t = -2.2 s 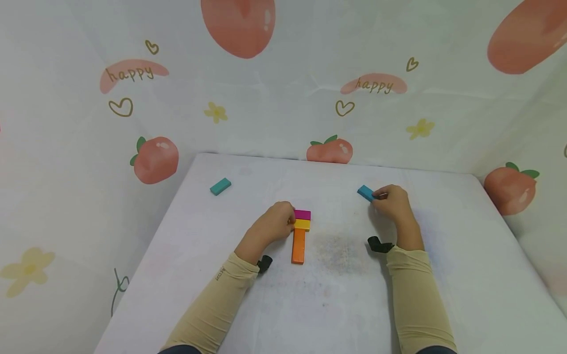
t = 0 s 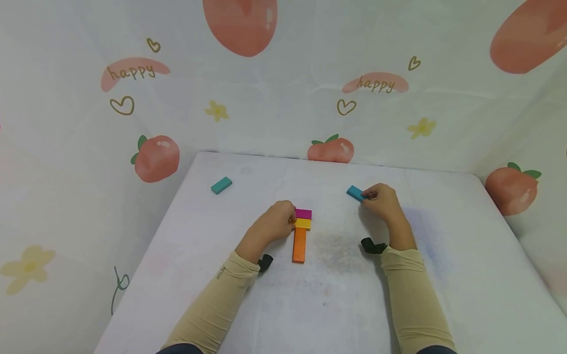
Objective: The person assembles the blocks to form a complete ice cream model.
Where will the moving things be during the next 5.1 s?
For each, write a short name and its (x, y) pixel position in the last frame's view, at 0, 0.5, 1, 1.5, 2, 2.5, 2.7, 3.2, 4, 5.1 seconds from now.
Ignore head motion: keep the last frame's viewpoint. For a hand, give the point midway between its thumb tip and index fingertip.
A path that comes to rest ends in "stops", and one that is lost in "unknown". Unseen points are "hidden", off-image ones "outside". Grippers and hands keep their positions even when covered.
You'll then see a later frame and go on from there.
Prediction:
blue rectangular block: (356, 194) (348, 194) (343, 195) (340, 195) (335, 196) (326, 197) (323, 198) (313, 200) (303, 203) (301, 205)
right hand: (363, 198) (355, 198) (349, 199) (346, 199) (341, 200) (331, 202) (328, 203) (317, 205) (309, 208) (307, 209)

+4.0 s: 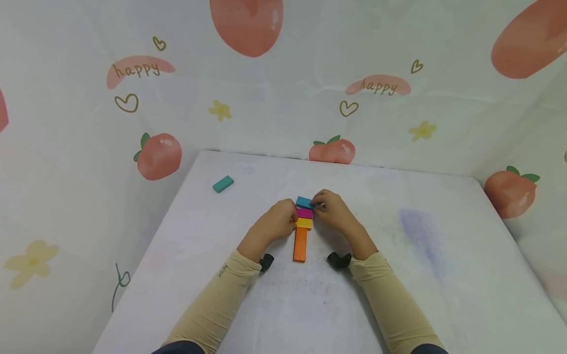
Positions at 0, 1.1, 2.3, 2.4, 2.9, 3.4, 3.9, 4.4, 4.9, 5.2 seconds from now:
teal green rectangular block: (223, 184) (223, 184) (223, 184) (223, 184) (223, 184) (223, 184) (223, 184) (225, 184) (228, 184) (236, 184)
left hand: (294, 225) (294, 225) (295, 225) (295, 225) (294, 224) (273, 203) (223, 180) (215, 183) (218, 185) (226, 185)
right hand: (310, 208) (308, 209) (305, 219) stops

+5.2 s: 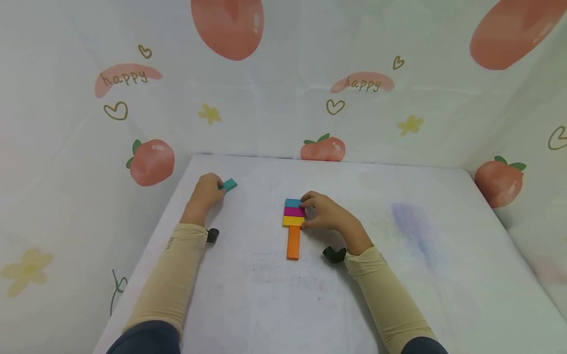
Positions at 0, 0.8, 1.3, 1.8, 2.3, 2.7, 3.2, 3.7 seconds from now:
teal green rectangular block: (228, 186) (259, 185) (281, 187) (295, 191) (297, 193) stops
left hand: (218, 187) (251, 185) (274, 187) (287, 191) (289, 193) stops

